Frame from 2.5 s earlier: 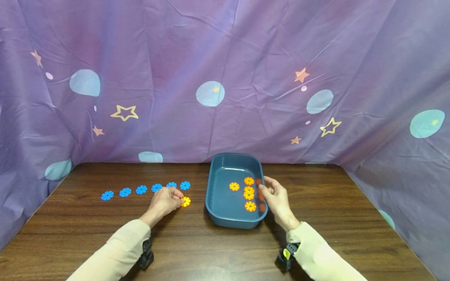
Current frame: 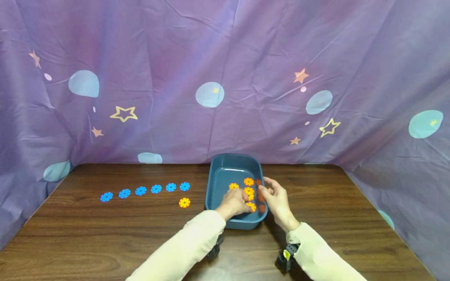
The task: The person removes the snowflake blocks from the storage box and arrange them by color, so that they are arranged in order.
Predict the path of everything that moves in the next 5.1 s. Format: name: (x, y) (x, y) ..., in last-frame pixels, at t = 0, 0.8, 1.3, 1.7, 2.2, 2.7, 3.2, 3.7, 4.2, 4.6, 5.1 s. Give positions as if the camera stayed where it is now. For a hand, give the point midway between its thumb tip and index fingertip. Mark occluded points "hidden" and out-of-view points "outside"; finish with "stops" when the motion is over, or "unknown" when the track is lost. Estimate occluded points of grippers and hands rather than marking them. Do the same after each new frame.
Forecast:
orange snowflake block: (251, 207) (251, 207) (252, 207) (251, 197) (251, 188) (225, 181) (190, 186) (172, 198) (168, 201) stops
left hand: (255, 205) (255, 206) (256, 204) (256, 195) (257, 185) (231, 178) (196, 183) (179, 194) (176, 199) stops

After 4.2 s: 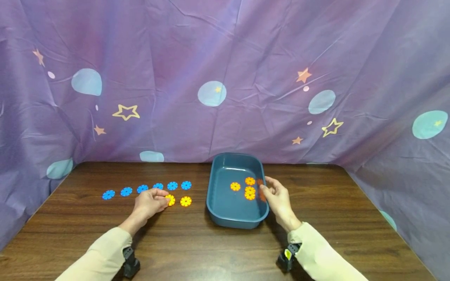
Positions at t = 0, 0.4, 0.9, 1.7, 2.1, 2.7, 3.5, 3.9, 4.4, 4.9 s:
left hand: (177, 197) (175, 199) (176, 200) (187, 185) (225, 178) (245, 178) (241, 181) (241, 183) stops

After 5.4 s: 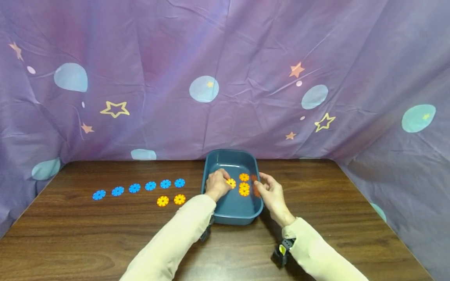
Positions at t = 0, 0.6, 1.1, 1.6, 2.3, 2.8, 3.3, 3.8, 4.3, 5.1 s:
orange snowflake block: (231, 183) (234, 184) (239, 176) (234, 174) (205, 175) (170, 185) (149, 198) (148, 201) stops
left hand: (236, 182) (240, 180) (244, 174) (239, 172) (210, 173) (176, 183) (157, 194) (155, 198) (154, 201) (153, 202)

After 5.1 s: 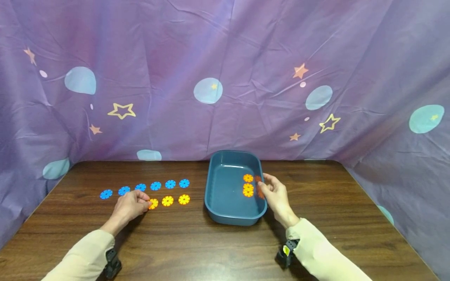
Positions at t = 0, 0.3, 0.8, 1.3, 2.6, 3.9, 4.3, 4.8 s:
left hand: (158, 202) (158, 198) (195, 183) (232, 181) (253, 183) stops

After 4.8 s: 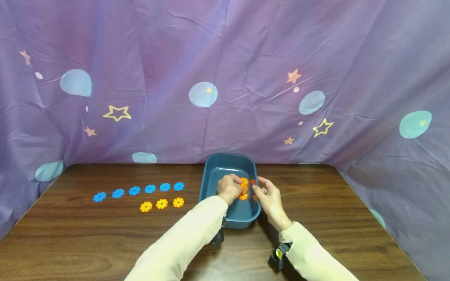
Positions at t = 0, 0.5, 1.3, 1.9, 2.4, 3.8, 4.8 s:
orange snowflake block: (243, 187) (243, 183) (179, 191) (135, 200) (130, 205) hidden (130, 208)
left hand: (248, 185) (248, 179) (185, 187) (144, 196) (137, 201) (169, 188) (245, 185)

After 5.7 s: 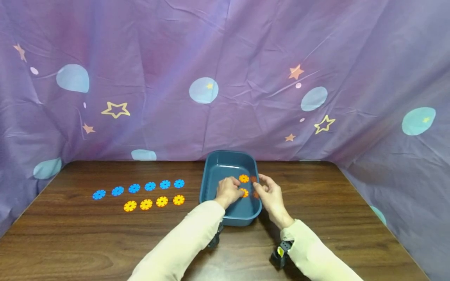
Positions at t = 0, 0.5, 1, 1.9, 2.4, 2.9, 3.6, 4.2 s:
orange snowflake block: (244, 193) (243, 193) (244, 192) (242, 182) (230, 181) (204, 184) (168, 194) (131, 198)
left hand: (248, 188) (249, 191) (249, 189) (248, 179) (236, 178) (209, 180) (175, 191) (140, 195)

